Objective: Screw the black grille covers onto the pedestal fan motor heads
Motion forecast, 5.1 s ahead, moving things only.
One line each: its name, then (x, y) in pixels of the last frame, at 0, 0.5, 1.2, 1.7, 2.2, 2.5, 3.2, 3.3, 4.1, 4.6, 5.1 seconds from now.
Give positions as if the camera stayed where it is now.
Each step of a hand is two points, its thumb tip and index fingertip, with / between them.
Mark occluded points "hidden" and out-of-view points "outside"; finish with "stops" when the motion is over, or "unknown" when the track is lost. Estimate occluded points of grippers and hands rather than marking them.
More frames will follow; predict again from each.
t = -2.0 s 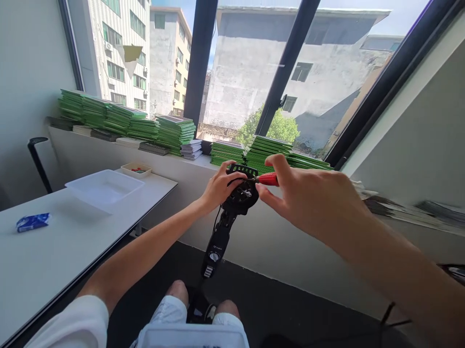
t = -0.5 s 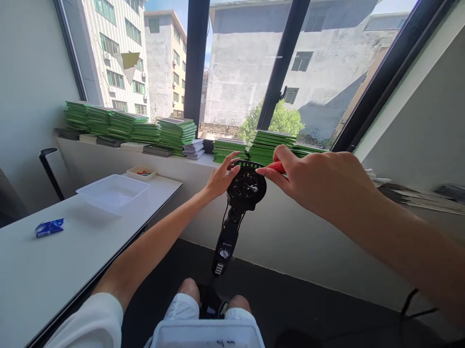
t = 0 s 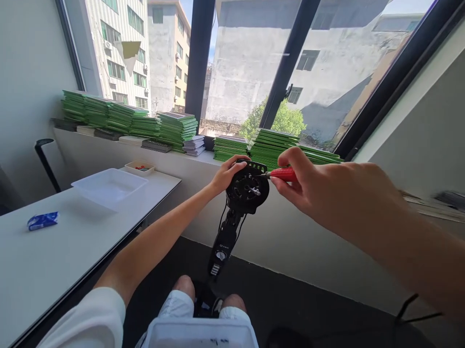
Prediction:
red-handled screwdriver: (282, 175) (286, 175) (285, 175) (290, 177) (285, 177) (293, 176) (293, 172) (295, 174) (291, 174) stops
right hand: (272, 173)/(288, 167) (278, 173)/(291, 166) (283, 175)/(299, 173) (278, 179)/(302, 173) (274, 178)/(283, 169) (281, 171)/(310, 173) (281, 170)/(303, 170) (281, 170)/(302, 170) (281, 170)/(302, 169) (279, 177)/(299, 169) (278, 175)/(294, 168)

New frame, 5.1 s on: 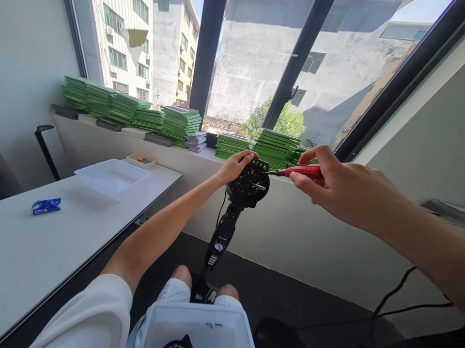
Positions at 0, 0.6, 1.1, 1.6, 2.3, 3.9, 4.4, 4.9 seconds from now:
red-handled screwdriver: (298, 172) (293, 172) (300, 179) (288, 339) outside hidden (264, 275) (263, 176)
small silver screw: hidden hidden hidden hidden hidden (220, 311) (242, 266) hidden
left hand: (253, 153)/(258, 160) (253, 154)/(259, 159) (248, 151)/(254, 156) (187, 318)/(194, 315) (188, 336)/(198, 328) (218, 301)/(214, 257) (222, 261)/(215, 229) (248, 193)/(241, 161)
right hand: (287, 173)/(301, 167) (286, 173)/(303, 166) (292, 179)/(311, 177) (271, 328)/(272, 332) outside unknown

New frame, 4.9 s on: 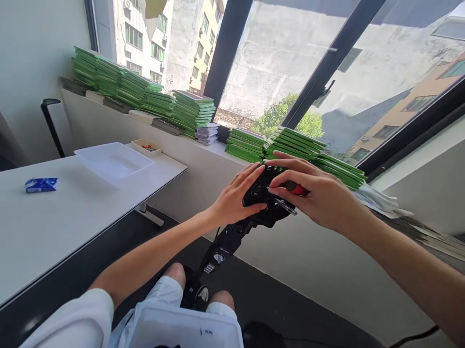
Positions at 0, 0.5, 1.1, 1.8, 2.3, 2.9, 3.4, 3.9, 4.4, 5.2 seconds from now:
red-handled screwdriver: (296, 189) (277, 184) (278, 176) (342, 184) (321, 192) (301, 205) (281, 213) (282, 206) (289, 187) hidden
left hand: (268, 206)/(265, 165) (263, 201)/(261, 165) (262, 190)/(263, 179) (264, 192)/(262, 180) (265, 192)/(262, 177) (263, 190)/(261, 177) (262, 189)/(265, 186) (264, 191)/(265, 191) (260, 188)/(263, 186) (256, 190)/(258, 183)
right hand: (274, 187)/(272, 190) (259, 184)/(263, 189) (258, 182)/(263, 160) (334, 148)/(344, 195) (317, 160)/(323, 201) (312, 202)/(307, 224) (280, 239)/(282, 253) (281, 205)/(281, 205) (288, 190)/(299, 182) (278, 189)/(291, 175)

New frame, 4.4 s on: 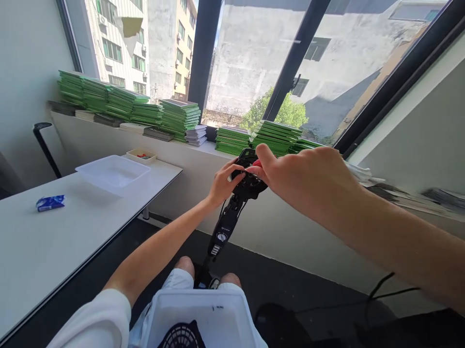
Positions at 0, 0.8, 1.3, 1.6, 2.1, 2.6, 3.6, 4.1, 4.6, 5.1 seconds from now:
red-handled screwdriver: (256, 165) hidden hidden hidden hidden hidden (258, 173) (262, 164) (264, 165) (265, 170)
left hand: (243, 173)/(245, 172) (240, 175)/(241, 170) (238, 182)/(238, 179) (237, 185)/(235, 184) (238, 184)/(234, 181) (239, 184)/(235, 180) (237, 178)/(237, 172) (237, 176)/(239, 169) stops
right hand: (255, 167)/(264, 161) (247, 168)/(257, 157) (254, 171)/(249, 160) (255, 176)/(254, 169) (253, 175)/(256, 168) (254, 178)/(256, 166) (257, 174)/(258, 159) (254, 167)/(263, 156) (254, 165)/(268, 160) (259, 170)/(265, 162)

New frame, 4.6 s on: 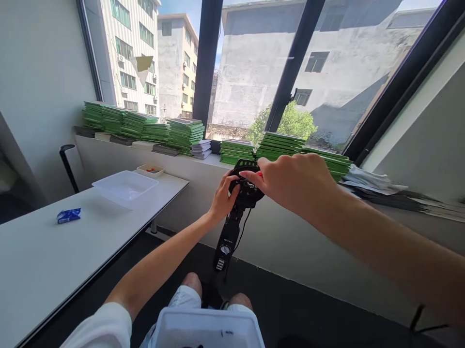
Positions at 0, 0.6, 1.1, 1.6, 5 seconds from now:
right hand: (247, 175)/(262, 170) (253, 179)/(259, 172) (253, 176)/(265, 169) (256, 184)/(256, 174) unknown

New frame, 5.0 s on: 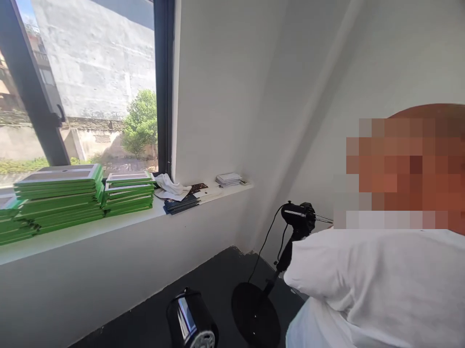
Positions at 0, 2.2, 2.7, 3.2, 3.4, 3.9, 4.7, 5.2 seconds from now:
black round grille cover: hidden hidden hidden hidden outside outside outside (198, 305)

